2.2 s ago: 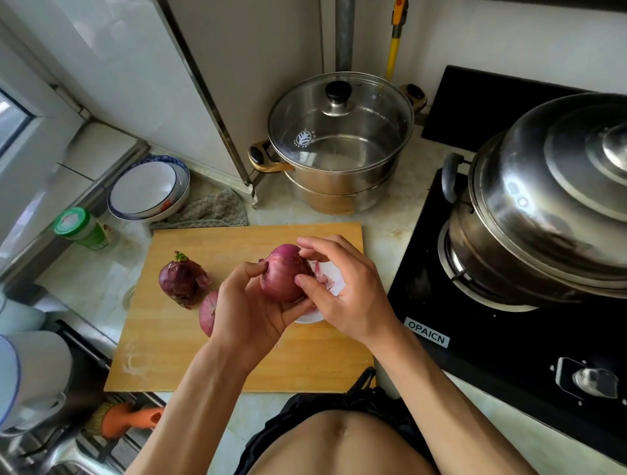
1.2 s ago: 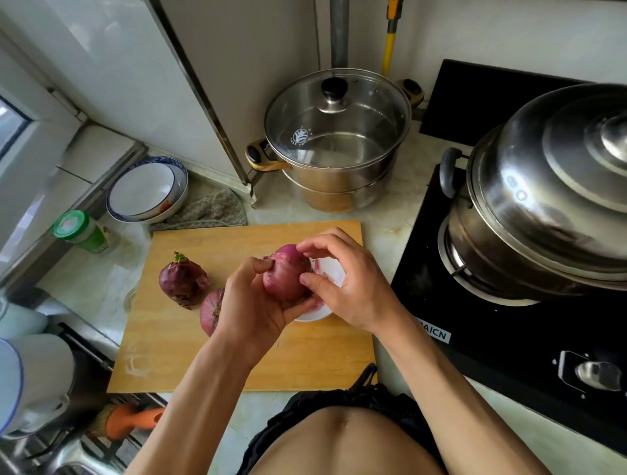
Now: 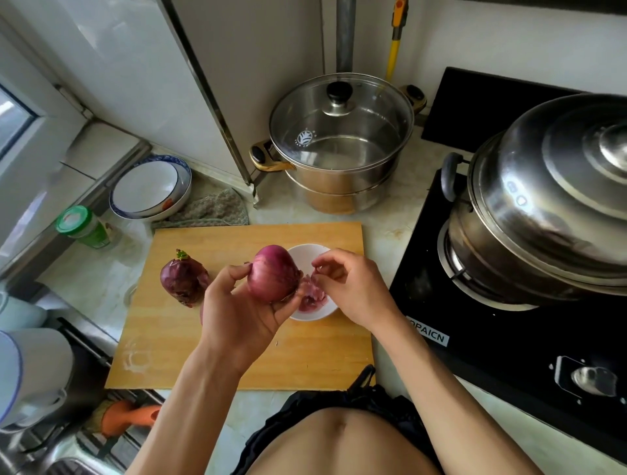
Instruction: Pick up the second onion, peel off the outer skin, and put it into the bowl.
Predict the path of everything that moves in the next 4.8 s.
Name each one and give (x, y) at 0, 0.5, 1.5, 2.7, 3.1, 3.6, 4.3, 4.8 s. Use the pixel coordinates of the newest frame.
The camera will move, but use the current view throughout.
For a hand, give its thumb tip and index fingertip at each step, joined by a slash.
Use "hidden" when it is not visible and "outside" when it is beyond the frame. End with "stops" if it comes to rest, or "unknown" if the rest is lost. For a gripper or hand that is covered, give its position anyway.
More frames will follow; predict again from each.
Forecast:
red onion: (272, 273) (282, 277) (296, 275) (300, 290) (302, 286) (299, 279) (271, 274) (261, 276)
left hand: (258, 269)/(292, 262) (284, 273)/(280, 262) (286, 249)/(312, 260) (295, 259)/(311, 274) (293, 257)/(311, 274) (282, 254)/(305, 269) (250, 254)/(282, 258) (238, 259)/(270, 260)
right hand: (314, 275)/(311, 264) (304, 271)/(307, 262) (301, 270)/(303, 244) (305, 280)/(306, 262) (313, 269)/(314, 269) (325, 256)/(327, 258) (331, 251)/(330, 254) (335, 252)/(334, 257)

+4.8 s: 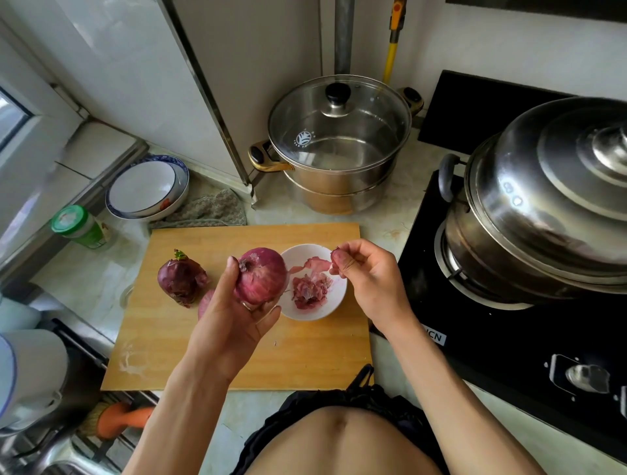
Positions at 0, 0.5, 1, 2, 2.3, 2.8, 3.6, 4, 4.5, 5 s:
red onion: (261, 275) (260, 278) (270, 281) (275, 280) (280, 281) (282, 279) (280, 280) (267, 274) (271, 280) (277, 278)
left hand: (238, 258)/(269, 260) (236, 261)/(271, 263) (247, 262)/(287, 273) (254, 259)/(300, 276) (258, 258)/(304, 275) (260, 257)/(306, 277) (258, 259)/(304, 277) (242, 257)/(291, 270) (252, 269)/(289, 276) (256, 264)/(291, 273)
right hand: (334, 252)/(333, 257) (329, 258)/(325, 262) (310, 270)/(313, 274) (295, 277)/(292, 258) (299, 276)/(296, 257) (310, 273)/(314, 262) (300, 280)/(306, 274) (317, 268)/(325, 265) (306, 277)/(303, 261) (300, 291)/(304, 271)

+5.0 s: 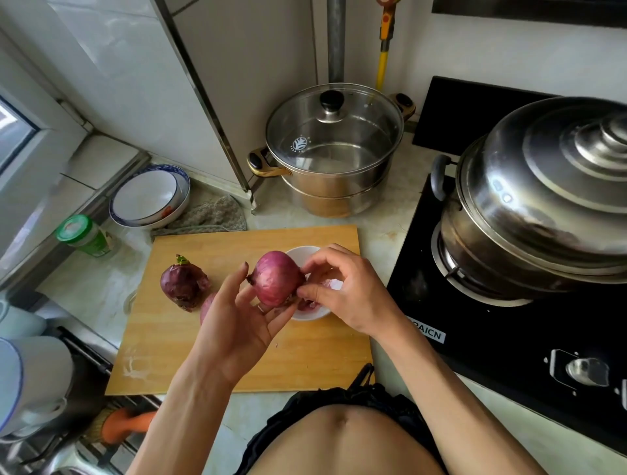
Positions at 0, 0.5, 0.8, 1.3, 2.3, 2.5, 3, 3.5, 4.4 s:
red onion: (276, 278) (280, 284) (281, 283) (286, 272) (270, 269) (265, 273) (271, 279) (282, 270) (291, 279)
left hand: (255, 264)/(290, 274) (265, 270)/(292, 272) (269, 268)/(292, 270) (276, 258)/(298, 262) (253, 256)/(284, 263) (254, 256)/(283, 264) (257, 270)/(286, 272) (275, 268)/(292, 270) (290, 285)/(291, 266)
right hand: (298, 290)/(302, 271) (296, 297)/(302, 273) (299, 294)/(297, 262) (306, 284)/(306, 258) (309, 274)/(312, 266) (315, 271)/(315, 265) (300, 264)/(305, 282) (299, 273)/(298, 289) (316, 283)/(314, 274)

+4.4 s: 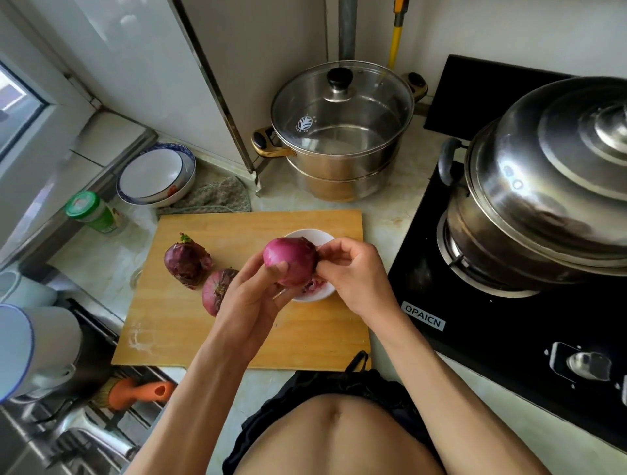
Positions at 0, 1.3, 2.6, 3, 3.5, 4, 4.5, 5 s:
red onion: (291, 261) (265, 249) (273, 248) (271, 247) (273, 245) (272, 251) (266, 251) (275, 253)
left hand: (289, 266)/(292, 248) (249, 233)/(264, 235) (262, 233)/(267, 237) (257, 233)/(266, 240) (259, 229)/(267, 235) (261, 235)/(267, 241) (247, 240)/(262, 247) (256, 240)/(277, 247)
right hand: (317, 265)/(314, 257) (281, 252)/(273, 227) (295, 246)/(287, 231) (285, 245)/(283, 227) (291, 247)/(289, 229) (293, 251)/(292, 242) (313, 250)/(312, 248) (291, 257)/(286, 230)

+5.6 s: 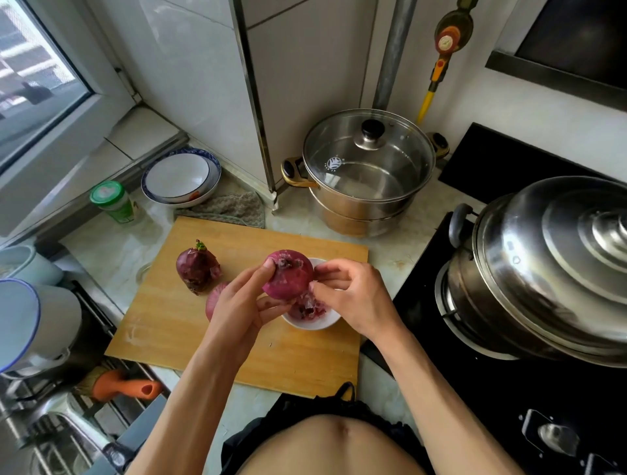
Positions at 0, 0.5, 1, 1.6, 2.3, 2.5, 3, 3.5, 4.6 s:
red onion: (288, 274) (286, 271) (294, 268) (298, 273) (281, 279) (286, 279) (294, 281) (294, 289) (297, 289)
left hand: (273, 262)/(284, 265) (271, 261)/(280, 261) (293, 270)/(280, 253) (286, 266)/(285, 265) (273, 273)/(270, 269) (281, 274)/(274, 269) (284, 275)/(282, 276) (284, 283)/(284, 279) (294, 272)/(311, 284)
right hand: (310, 286)/(313, 271) (314, 281)/(310, 272) (315, 281)/(314, 273) (323, 278)/(325, 273) (308, 288)/(304, 287) (309, 288)/(310, 290) (320, 288)/(320, 291) (314, 297)/(308, 295) (313, 300)/(315, 280)

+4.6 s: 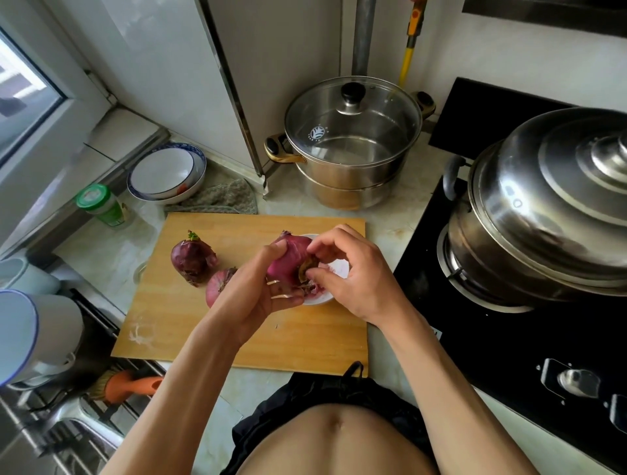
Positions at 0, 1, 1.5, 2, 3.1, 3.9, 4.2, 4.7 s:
red onion: (292, 261) (296, 258) (292, 259) (293, 256) (292, 246) (297, 257) stops
left hand: (287, 244)/(306, 255) (290, 245)/(312, 254) (289, 249)/(302, 254) (292, 255)/(299, 234) (304, 272)/(289, 221) (299, 288)/(305, 234) (298, 289)/(308, 237) (301, 291)/(300, 231)
right hand: (310, 270)/(310, 248) (302, 276)/(311, 242) (299, 276)/(307, 233) (300, 280)/(304, 237) (314, 246)/(314, 233) (317, 256)/(311, 253) (322, 258)/(313, 259) (331, 243)/(323, 249)

